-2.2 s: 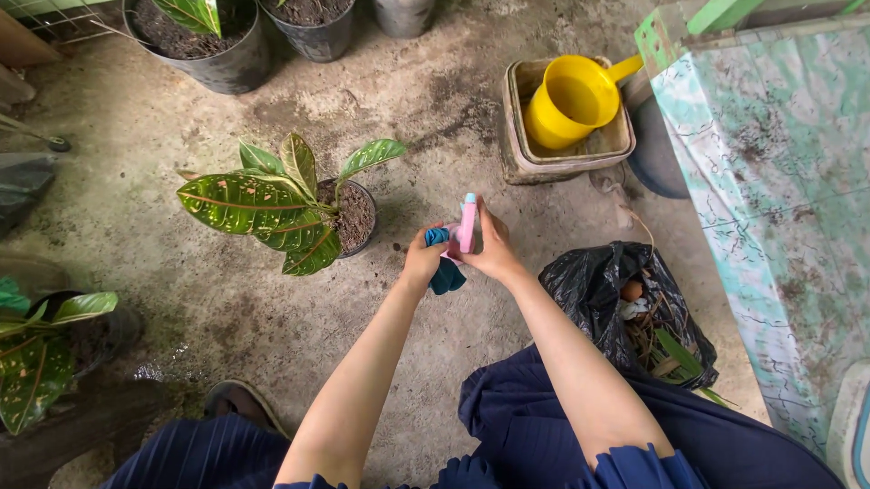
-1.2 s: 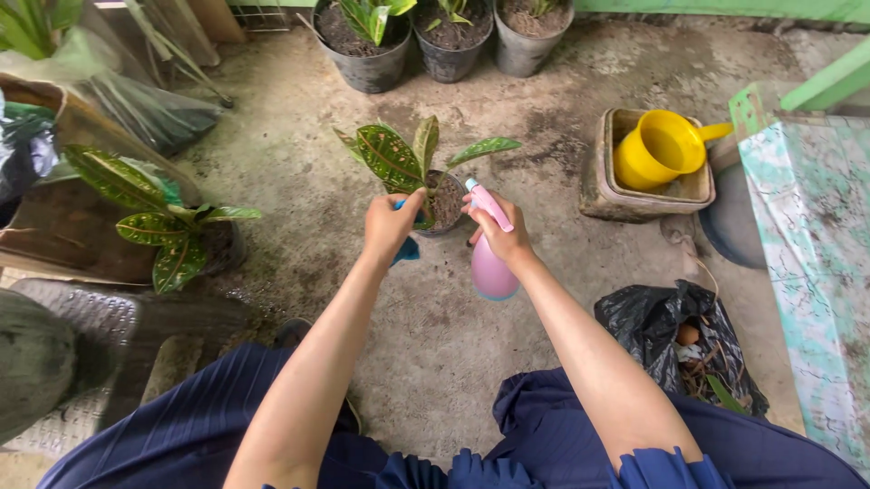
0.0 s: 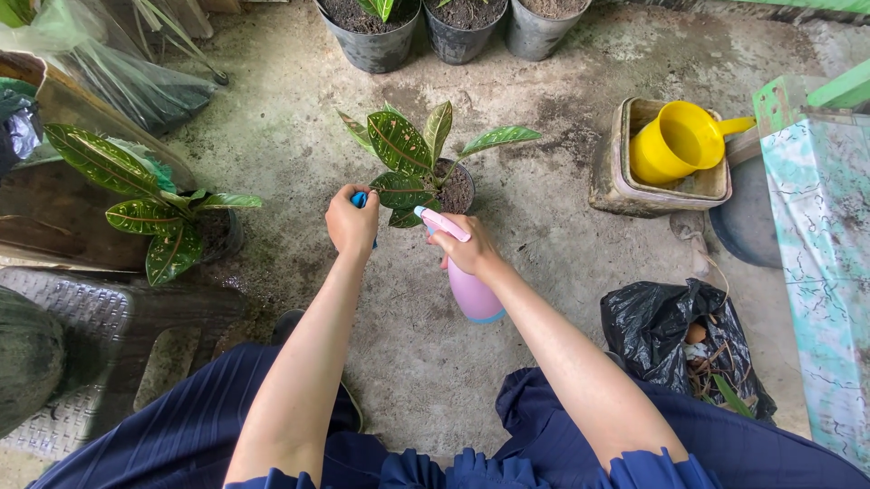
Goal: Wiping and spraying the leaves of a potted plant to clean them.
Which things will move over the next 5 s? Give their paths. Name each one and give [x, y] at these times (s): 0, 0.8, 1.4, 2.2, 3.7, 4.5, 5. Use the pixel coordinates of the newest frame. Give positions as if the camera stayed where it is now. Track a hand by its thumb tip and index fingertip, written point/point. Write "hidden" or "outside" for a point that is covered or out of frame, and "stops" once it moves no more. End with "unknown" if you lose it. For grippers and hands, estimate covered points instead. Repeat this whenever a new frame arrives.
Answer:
pink spray bottle: [470, 278] [481, 282] [489, 283] [480, 289] [483, 277] [537, 234] [562, 235]
blue cloth: [359, 201] [358, 201] [358, 202] [358, 201] [358, 202] [504, 267] [528, 214]
left hand: [373, 193]/[367, 194] [370, 194]/[363, 194] [371, 193]/[365, 196] [371, 192]/[366, 194] [372, 192]/[366, 194] [513, 254]/[505, 247] [531, 203]/[526, 202]
right hand: [432, 233]/[430, 236] [446, 234]/[443, 242] [457, 230]/[456, 235] [444, 238]/[443, 250] [455, 232]/[451, 225] [533, 225]/[560, 198] [585, 188]/[620, 163]

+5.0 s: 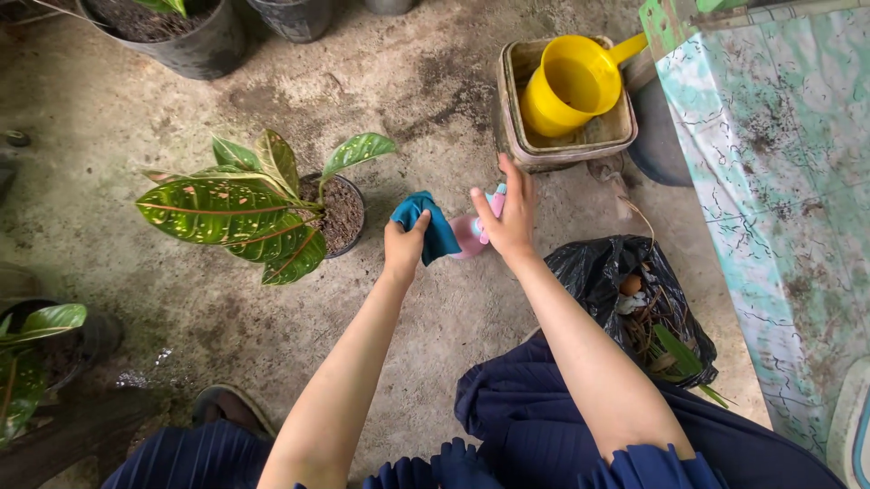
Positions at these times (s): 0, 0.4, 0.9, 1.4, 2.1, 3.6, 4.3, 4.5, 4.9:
blue cloth: [428, 224] [390, 192] [347, 225] [277, 247] [248, 239] [245, 242] [237, 250] [245, 240] [255, 224]
left hand: [427, 212]/[423, 209] [376, 174]/[390, 191] [209, 245]/[177, 236] [244, 233]/[263, 233] [191, 235]/[252, 227] [160, 237]/[260, 218] [156, 242]/[259, 217] [166, 240]/[269, 219] [212, 223]/[267, 215]
right hand: [474, 192]/[503, 156] [392, 190]/[396, 181] [347, 223]/[363, 216] [269, 259]/[271, 236] [250, 250]/[240, 235] [262, 258]/[241, 252] [255, 264]/[233, 256] [263, 249]/[242, 237] [267, 233]/[252, 219]

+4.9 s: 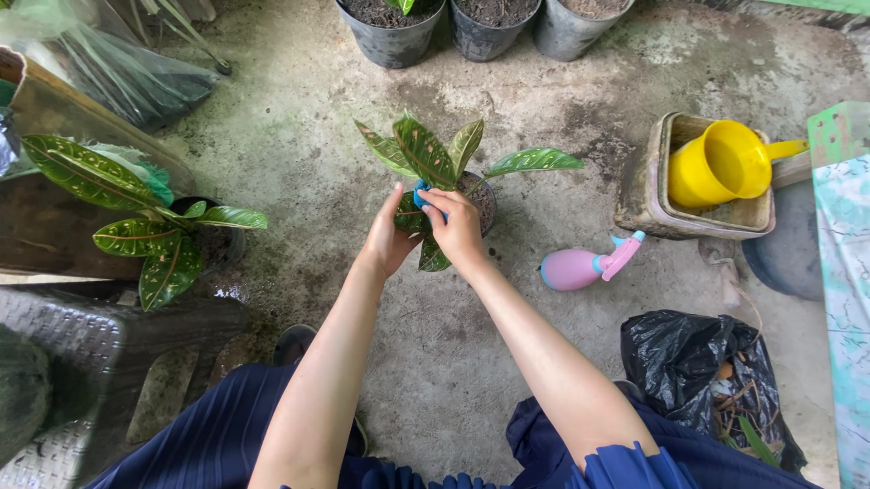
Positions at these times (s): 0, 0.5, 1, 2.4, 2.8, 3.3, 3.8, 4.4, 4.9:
blue cloth: [420, 196] [434, 208] [428, 212] [418, 214] [409, 212] [401, 208] [432, 209] [460, 210] [455, 214]
left hand: [389, 183]/[423, 192] [394, 186]/[427, 186] [391, 184]/[424, 184] [362, 184]/[425, 184] [389, 192]/[418, 191] [393, 189]/[421, 189] [398, 192]/[421, 184] [375, 188]/[400, 188] [382, 187]/[388, 185]
right hand: [426, 207]/[420, 191] [442, 213]/[436, 201] [437, 218]/[428, 211] [428, 228]/[416, 220] [421, 227]/[408, 218] [413, 225]/[402, 213] [441, 213]/[435, 203] [467, 216]/[459, 208] [463, 204]/[460, 192]

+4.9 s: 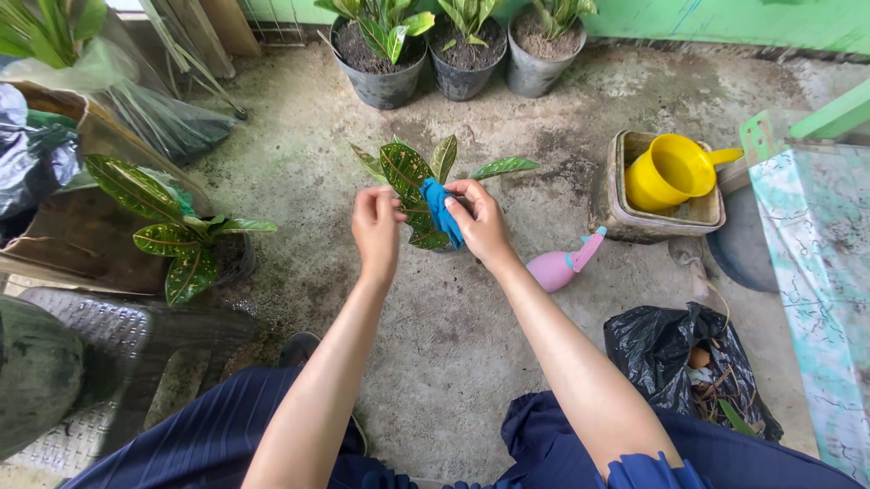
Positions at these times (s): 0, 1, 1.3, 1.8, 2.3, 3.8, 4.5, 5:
pink spray bottle: [560, 268] [560, 268] [577, 267] [582, 267] [527, 249] [476, 274] [489, 279] [505, 285]
blue cloth: [440, 209] [547, 276] [560, 280] [567, 262] [466, 161] [353, 162] stops
left hand: [379, 190]/[384, 190] [548, 255]/[572, 250] [569, 263]/[577, 254] [578, 240]/[586, 234] [497, 143]/[484, 149] [370, 153]/[365, 153] stops
right hand: [446, 200]/[444, 192] [580, 288]/[625, 246] [571, 267]/[607, 236] [583, 243]/[610, 220] [531, 208]/[521, 181] [442, 220]/[438, 223] [453, 225]/[449, 224] [473, 228]/[471, 236]

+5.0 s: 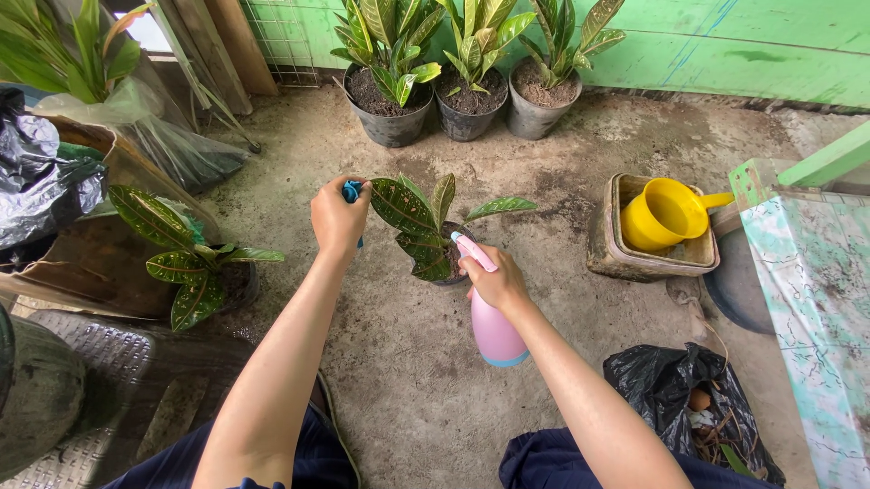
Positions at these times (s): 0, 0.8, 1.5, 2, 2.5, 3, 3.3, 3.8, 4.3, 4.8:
pink spray bottle: [495, 316] [489, 322] [484, 317] [534, 298] [567, 295] stops
blue cloth: [351, 193] [354, 194] [356, 194] [484, 207] [544, 284] [542, 277] [554, 250] [551, 197] [460, 196] [394, 195]
left hand: [368, 185]/[363, 186] [371, 184]/[366, 185] [372, 187]/[369, 187] [510, 199]/[488, 192] [569, 278]/[546, 270] [541, 281]/[544, 255] [552, 253]/[558, 227] [557, 196]/[552, 175] [408, 163]/[395, 140] [376, 174]/[395, 168]
right hand: [464, 259]/[463, 266] [451, 264]/[449, 270] [452, 260]/[449, 261] [532, 250]/[528, 241] [564, 266]/[587, 256] [577, 271]/[600, 256] [588, 240]/[613, 219] [564, 202]/[558, 196] [465, 194]/[473, 197] [389, 206]/[388, 186]

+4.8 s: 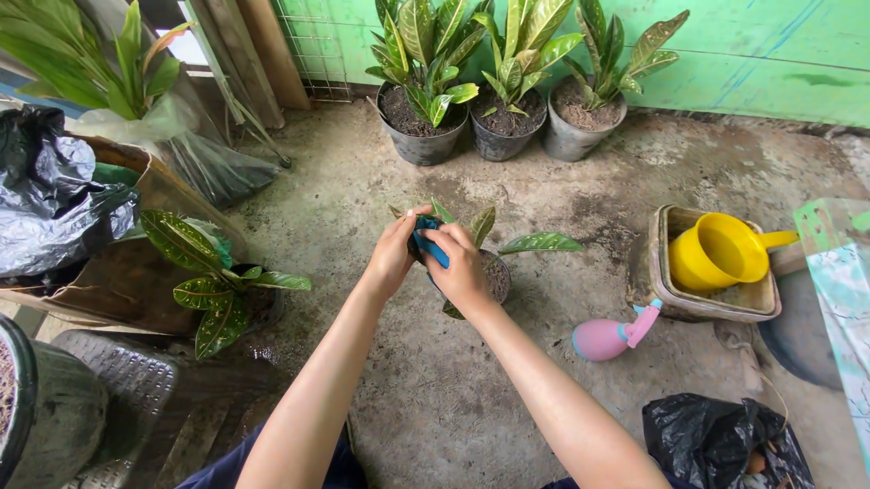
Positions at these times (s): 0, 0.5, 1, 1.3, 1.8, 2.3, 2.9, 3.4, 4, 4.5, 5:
blue cloth: [431, 242] [412, 220] [420, 248] [414, 228] [423, 221] [424, 227] [425, 240] [448, 253] [436, 258] [446, 259] [442, 229]
left hand: [411, 214]/[431, 207] [382, 204]/[427, 206] [369, 201]/[424, 202] [369, 204]/[426, 202] [371, 205]/[428, 208] [385, 207]/[426, 206] [377, 210]/[429, 205] [427, 234]/[441, 239] [415, 229]/[442, 237] [410, 226]/[439, 228] [412, 227]/[438, 229]
right hand: [425, 253]/[425, 232] [414, 229]/[404, 211] [424, 256]/[412, 242] [419, 241]/[407, 223] [421, 231]/[416, 212] [425, 235]/[417, 214] [427, 248]/[416, 231] [448, 259]/[440, 245] [440, 268]/[430, 251] [452, 269]/[440, 252] [447, 239]/[437, 222]

